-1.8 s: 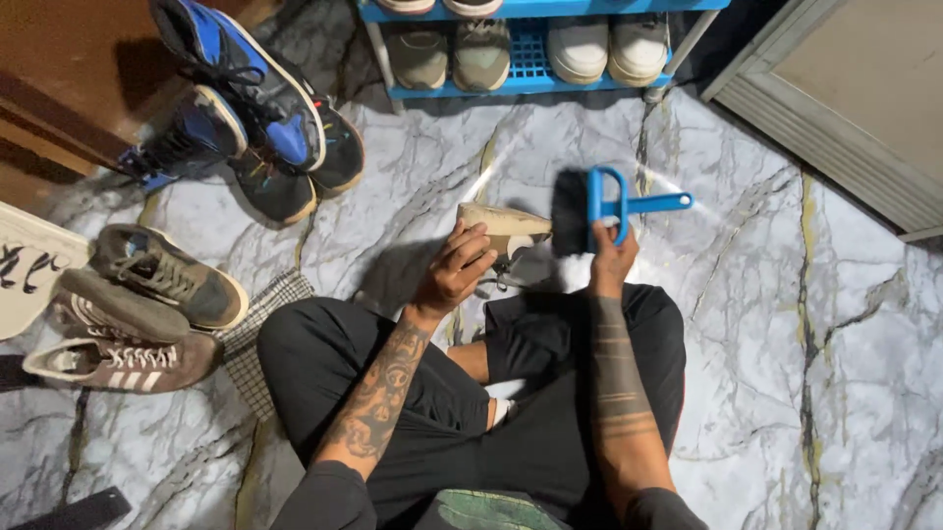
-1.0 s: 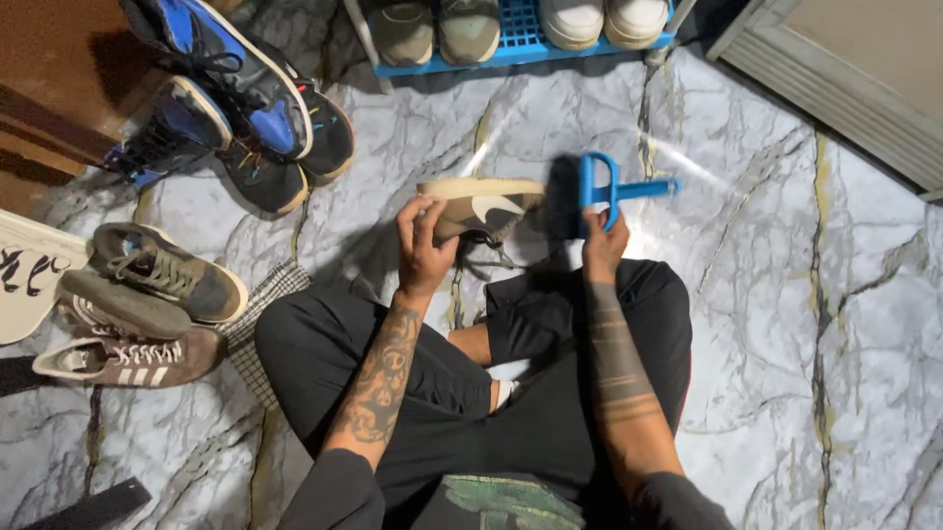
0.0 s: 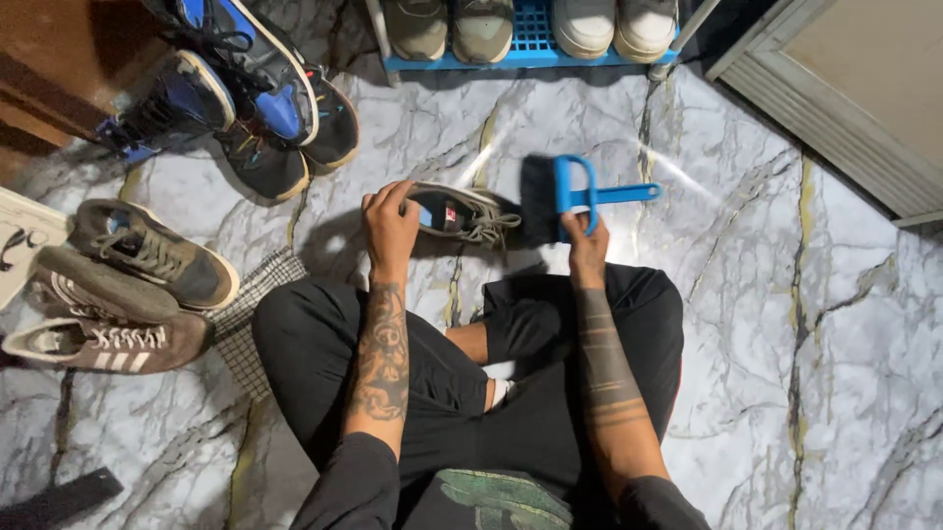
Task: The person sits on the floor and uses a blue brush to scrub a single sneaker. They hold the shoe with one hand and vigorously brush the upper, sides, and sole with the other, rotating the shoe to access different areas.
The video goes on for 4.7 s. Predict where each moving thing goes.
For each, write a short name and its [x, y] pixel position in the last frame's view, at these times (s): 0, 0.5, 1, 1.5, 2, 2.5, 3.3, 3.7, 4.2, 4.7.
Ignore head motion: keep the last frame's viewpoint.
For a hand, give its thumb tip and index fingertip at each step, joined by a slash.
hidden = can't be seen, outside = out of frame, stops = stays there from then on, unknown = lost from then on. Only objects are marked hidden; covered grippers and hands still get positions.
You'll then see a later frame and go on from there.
olive and black sneaker with white swoosh: [460, 215] [423, 216] [496, 190] outside outside hidden hidden hidden hidden hidden
olive and black sneaker with white swoosh: [156, 253] [156, 253] [156, 253] [156, 253] [156, 253] [156, 253] [156, 253] [185, 252] [184, 252] [470, 194]
blue brush with black bristles: [572, 197] [543, 219] [549, 214] stops
left hand: [405, 201]/[413, 182] [360, 171]/[371, 153] [433, 101]/[445, 82] [409, 87]/[414, 43] [412, 90]/[419, 51] [331, 40]/[322, 5] outside outside [4, 312]/outside [269, 132]/[264, 134]
right hand: [563, 215]/[575, 224] [540, 240]/[564, 238] [537, 240]/[546, 223] [793, 18]/outside outside outside [207, 262]/[201, 241] [236, 269]/[233, 233] [210, 258]/[231, 236] [522, 189]/[495, 176]

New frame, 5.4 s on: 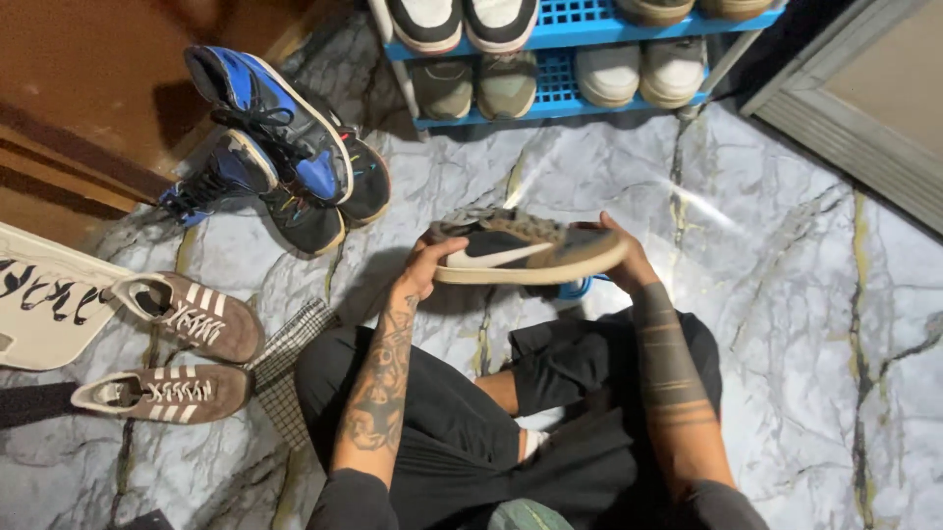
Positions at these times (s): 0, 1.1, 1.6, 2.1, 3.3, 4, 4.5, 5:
olive and black sneaker with white swoosh: [528, 250] [478, 229] [493, 238] [497, 241] [490, 240] [500, 239] [502, 240] [490, 241]
blue brush with black bristles: [575, 287] [580, 247] [603, 239] [598, 228] [530, 246] [598, 220] [601, 230] [580, 231]
left hand: [465, 241]/[458, 236] [449, 237]/[423, 242] [474, 240]/[434, 241] [475, 233]/[454, 234] [468, 228]/[461, 231] [477, 232]/[465, 229] [467, 224]/[456, 230] [459, 234]/[453, 233]
right hand: [602, 212]/[580, 220] [569, 240]/[581, 230] [606, 244]/[626, 231] [603, 227]/[630, 222] [532, 248]/[553, 230] [609, 218]/[628, 208] [612, 222]/[640, 222] [596, 233]/[608, 226]

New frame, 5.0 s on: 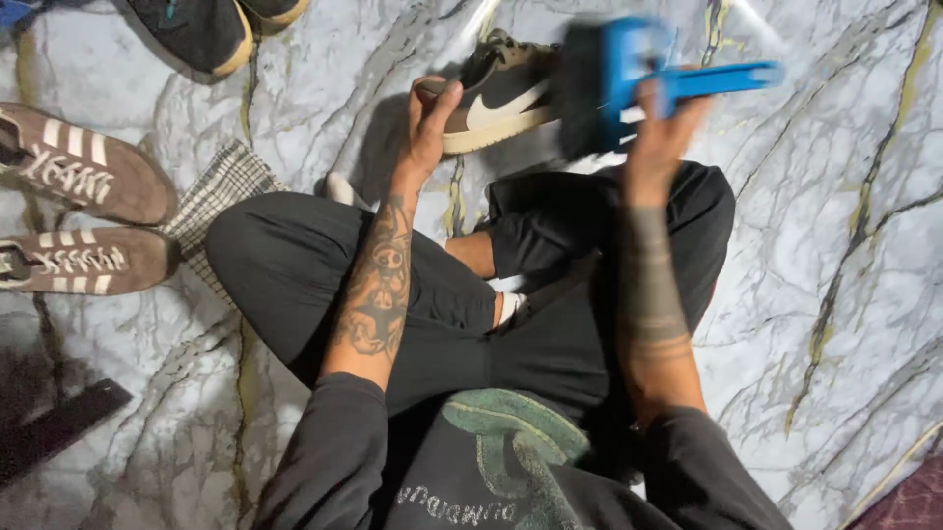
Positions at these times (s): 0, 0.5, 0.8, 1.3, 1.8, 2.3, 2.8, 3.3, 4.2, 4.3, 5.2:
olive and black sneaker with white swoosh: [498, 97] [488, 99] [515, 104] [517, 117] [494, 107] [495, 140] [481, 132] [487, 109] [486, 98] [475, 108] [465, 127]
blue brush with black bristles: [631, 84] [574, 109] [675, 84] [659, 76] [536, 116] [597, 85] [557, 118] [537, 130] [547, 121] [550, 103] [526, 126]
left hand: [453, 91]/[445, 87] [461, 97]/[452, 83] [473, 100]/[457, 75] [471, 131]/[473, 88] [450, 101]/[454, 91] [486, 121]/[478, 119] [472, 159]/[466, 140] [460, 141]/[440, 136] [453, 91]/[439, 106] [456, 93]/[442, 109] [426, 70]/[425, 117]
right hand: [653, 85]/[674, 72] [596, 116]/[627, 92] [694, 71]/[725, 74] [671, 63]/[724, 71] [554, 121]/[594, 77] [616, 85]/[644, 72] [587, 104]/[609, 84] [566, 124]/[588, 98] [570, 116]/[597, 97] [577, 93]/[594, 85] [552, 119]/[567, 107]

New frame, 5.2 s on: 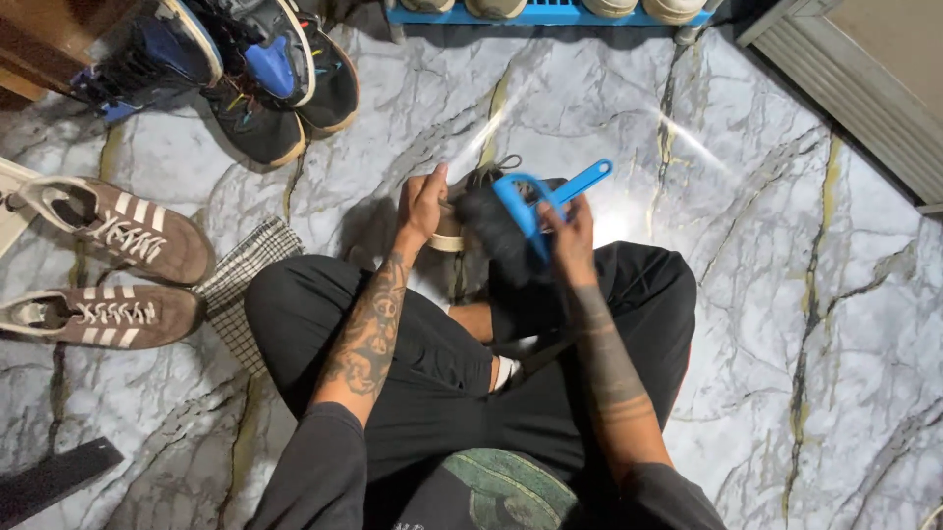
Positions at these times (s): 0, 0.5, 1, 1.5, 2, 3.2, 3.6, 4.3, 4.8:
blue brush with black bristles: [522, 213] [536, 201] [560, 189] [585, 186] [550, 183] [613, 177] [596, 177] [577, 184] [585, 177]
left hand: [442, 166]/[439, 202] [442, 163]/[436, 201] [434, 156]/[432, 194] [430, 159]/[430, 193] [430, 155]/[431, 193] [439, 156]/[435, 193] [434, 165]/[424, 197] [428, 176]/[412, 172] [426, 201]/[408, 177]
right hand: [544, 208]/[556, 199] [558, 195]/[575, 181] [578, 188]/[595, 183] [621, 180]/[626, 181] [570, 189]/[588, 177] [619, 179]/[651, 176] [595, 181]/[636, 170] [582, 186]/[618, 175] [589, 180]/[627, 170]

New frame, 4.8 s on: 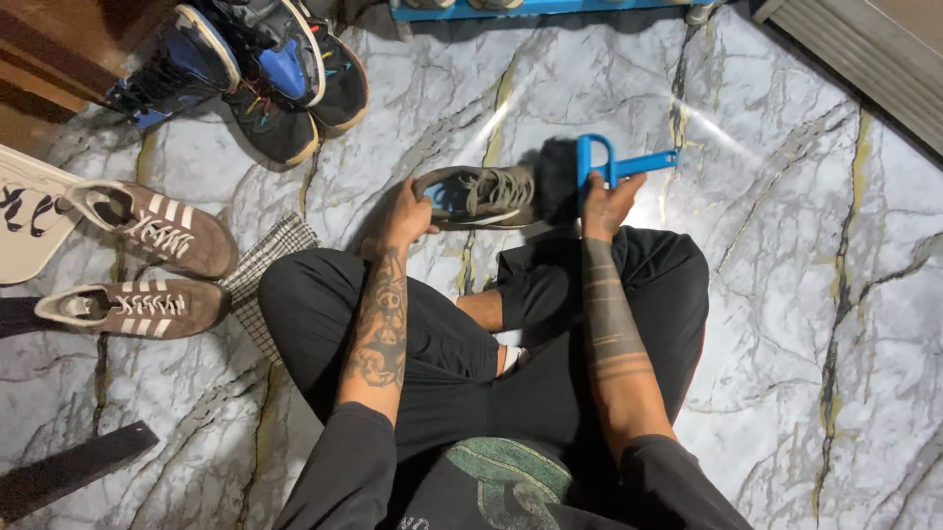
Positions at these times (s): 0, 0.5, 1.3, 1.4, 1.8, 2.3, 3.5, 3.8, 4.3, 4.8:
olive and black sneaker with white swoosh: [479, 199] [491, 189] [472, 175] [483, 178] [481, 197] [480, 215] [503, 194] [508, 189] stops
blue brush with black bristles: [592, 174] [621, 174] [550, 177] [578, 184] [590, 182] [575, 189] [597, 169] [607, 169] [556, 176] [549, 172]
left hand: [428, 201]/[412, 178] [422, 181]/[431, 125] [431, 168]/[452, 127] [419, 164]/[438, 126] [447, 213]/[439, 149] [471, 188]/[443, 175] [481, 193]/[466, 168] [475, 194]/[462, 174] [476, 187]/[461, 173] [482, 188]/[463, 174]
right hand: [596, 177]/[635, 165] [621, 173]/[674, 164] [548, 176]/[587, 159] [587, 183]/[613, 174] [596, 183]/[633, 172] [580, 184]/[620, 170] [594, 184]/[588, 181] [605, 174]/[617, 166] [589, 196]/[580, 191] [563, 202]/[565, 191]

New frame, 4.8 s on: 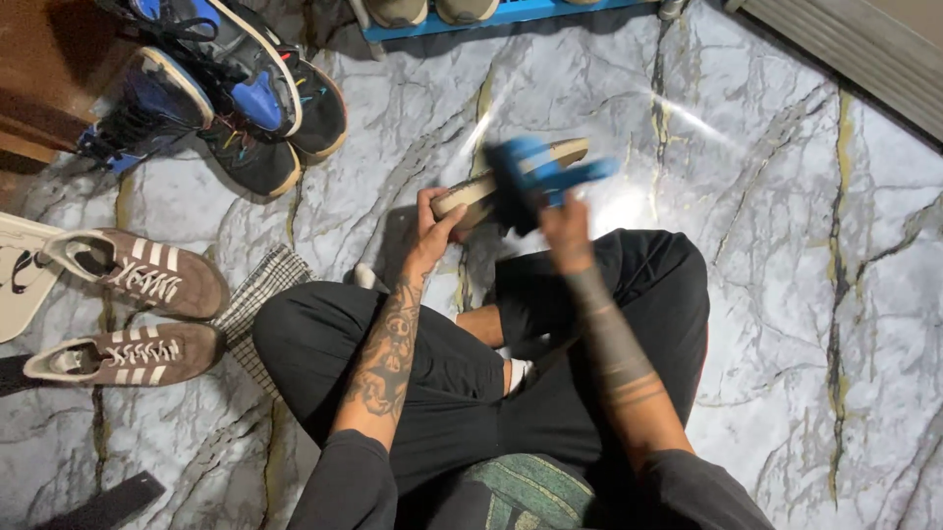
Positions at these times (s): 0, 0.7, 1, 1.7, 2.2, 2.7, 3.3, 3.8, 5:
blue brush with black bristles: [530, 180] [623, 159] [504, 195] [616, 152] [583, 152] [546, 166] [567, 153] [602, 149] [516, 192]
left hand: [464, 202]/[445, 188] [477, 211]/[453, 191] [458, 213]/[441, 195] [453, 200]/[439, 187] [460, 202]/[445, 187] [464, 213]/[445, 187] [464, 231]/[451, 182] stops
right hand: [547, 208]/[548, 197] [624, 184]/[629, 171] [550, 215]/[540, 214] [609, 162]/[626, 152] [586, 162]/[595, 156] [559, 176]/[565, 169] [566, 178]/[575, 169] [586, 165]/[602, 159] [526, 222]/[530, 212]

